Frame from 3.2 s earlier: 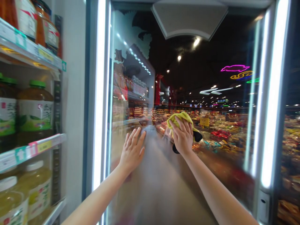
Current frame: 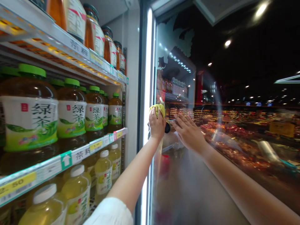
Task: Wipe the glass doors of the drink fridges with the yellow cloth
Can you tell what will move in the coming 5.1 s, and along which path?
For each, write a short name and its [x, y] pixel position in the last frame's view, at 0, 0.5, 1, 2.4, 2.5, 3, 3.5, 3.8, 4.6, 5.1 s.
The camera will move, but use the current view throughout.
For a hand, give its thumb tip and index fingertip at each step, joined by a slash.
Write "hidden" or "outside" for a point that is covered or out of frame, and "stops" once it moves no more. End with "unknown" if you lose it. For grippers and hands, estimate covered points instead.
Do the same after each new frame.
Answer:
yellow and dark grey cloth: [158, 115] [147, 132] [146, 101] [145, 152] [147, 150] [157, 162] [165, 157] [183, 149] [209, 148] [234, 153]
left hand: [163, 118]/[160, 111] [149, 136]/[153, 127] [153, 105]/[152, 96] [150, 154]/[154, 148] [151, 153]/[155, 147] [161, 162]/[159, 153] [172, 159]/[171, 149] [190, 156]/[189, 145] [221, 158]/[219, 144] [247, 165]/[248, 149]
right hand: [179, 130]/[172, 123] [179, 131]/[173, 122] [180, 132]/[174, 123] [181, 132]/[175, 123] [181, 131]/[175, 123] [183, 131]/[176, 125] [224, 157]/[211, 147] [247, 162]/[229, 146] outside/[292, 169] outside

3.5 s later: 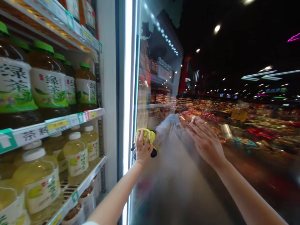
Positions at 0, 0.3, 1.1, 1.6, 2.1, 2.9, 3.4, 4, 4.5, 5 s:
yellow and dark grey cloth: [145, 139] [162, 131] [184, 129] [202, 132] [232, 136] [269, 166] [289, 168] [293, 152] outside outside
left hand: [152, 141]/[151, 132] [168, 137]/[168, 127] [193, 137]/[193, 125] [210, 140]/[213, 128] [239, 145]/[246, 133] [277, 173]/outside outside outside outside outside
right hand: [195, 135]/[186, 128] [211, 138]/[200, 126] [253, 153]/[237, 141] [275, 163]/[258, 147] outside/[278, 154] outside outside outside outside outside

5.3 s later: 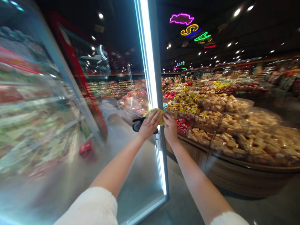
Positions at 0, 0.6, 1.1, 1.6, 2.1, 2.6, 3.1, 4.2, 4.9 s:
yellow and dark grey cloth: [152, 119] [143, 137] [131, 138] [114, 148] [105, 154] [68, 162] [15, 178] outside outside
left hand: [156, 123]/[162, 116] [144, 137]/[153, 132] [133, 140]/[139, 132] [118, 148]/[119, 139] [106, 156]/[104, 147] [74, 166]/[62, 158] [33, 179]/[3, 180] outside outside
right hand: [166, 122]/[160, 114] [158, 133]/[151, 126] [149, 133]/[140, 124] [140, 137]/[128, 130] [125, 144]/[111, 139] [109, 152]/[92, 149] [88, 163]/[66, 160] [59, 176]/[36, 174] [34, 186]/[17, 179]

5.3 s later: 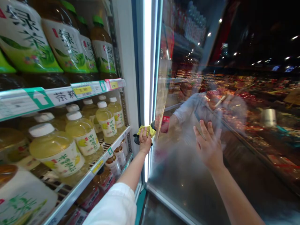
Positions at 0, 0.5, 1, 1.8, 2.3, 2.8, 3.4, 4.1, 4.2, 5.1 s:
yellow and dark grey cloth: [146, 133] [153, 136] [159, 135] [211, 158] [225, 160] [265, 174] outside outside outside outside
left hand: [149, 135]/[151, 130] [158, 139]/[158, 135] [167, 139]/[166, 133] [215, 166]/[219, 160] [230, 171]/[237, 166] [265, 182]/[297, 192] outside outside outside outside
right hand: [198, 138]/[193, 127] [209, 150]/[203, 138] [243, 173]/[241, 158] [290, 198]/[281, 176] outside outside outside outside outside outside

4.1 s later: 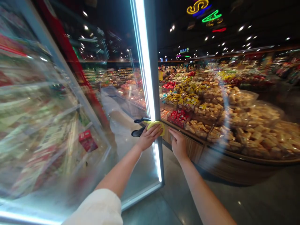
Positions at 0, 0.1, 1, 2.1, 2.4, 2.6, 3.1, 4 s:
yellow and dark grey cloth: [152, 129] [153, 131] [141, 144] [147, 146] [147, 146] [146, 145] [142, 145] [129, 150]
left hand: [156, 135]/[164, 132] [157, 137]/[164, 136] [146, 151]/[150, 141] [121, 163]/[126, 158] [123, 160]/[124, 154] [126, 161]/[126, 155] [116, 165]/[118, 160] [98, 175]/[96, 176]
right hand: [175, 138]/[167, 129] [175, 138]/[167, 130] [158, 159]/[154, 154] [145, 149]/[148, 144] [146, 148]/[144, 144] [144, 151]/[144, 145] [138, 147]/[140, 142] [123, 153]/[120, 148]

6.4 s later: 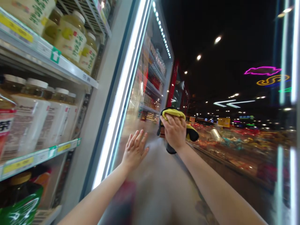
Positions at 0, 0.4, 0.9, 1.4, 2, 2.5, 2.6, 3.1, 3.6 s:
yellow and dark grey cloth: [175, 122] [171, 121] [156, 120] [142, 118] [135, 125] [131, 125] [129, 134] [130, 99] [119, 128]
left hand: [147, 147]/[147, 134] [132, 154]/[134, 140] [121, 160]/[125, 147] [119, 161]/[123, 148] [116, 162]/[123, 150] [106, 169]/[110, 154] [102, 169]/[104, 153] [101, 169]/[106, 153] [97, 175]/[92, 160]
right hand: [165, 128]/[161, 120] [159, 127]/[155, 120] [145, 125]/[141, 119] [132, 123]/[128, 118] [126, 129]/[122, 129] [119, 131]/[116, 127] [118, 143]/[114, 139] [120, 102]/[115, 97] [109, 135]/[101, 129]

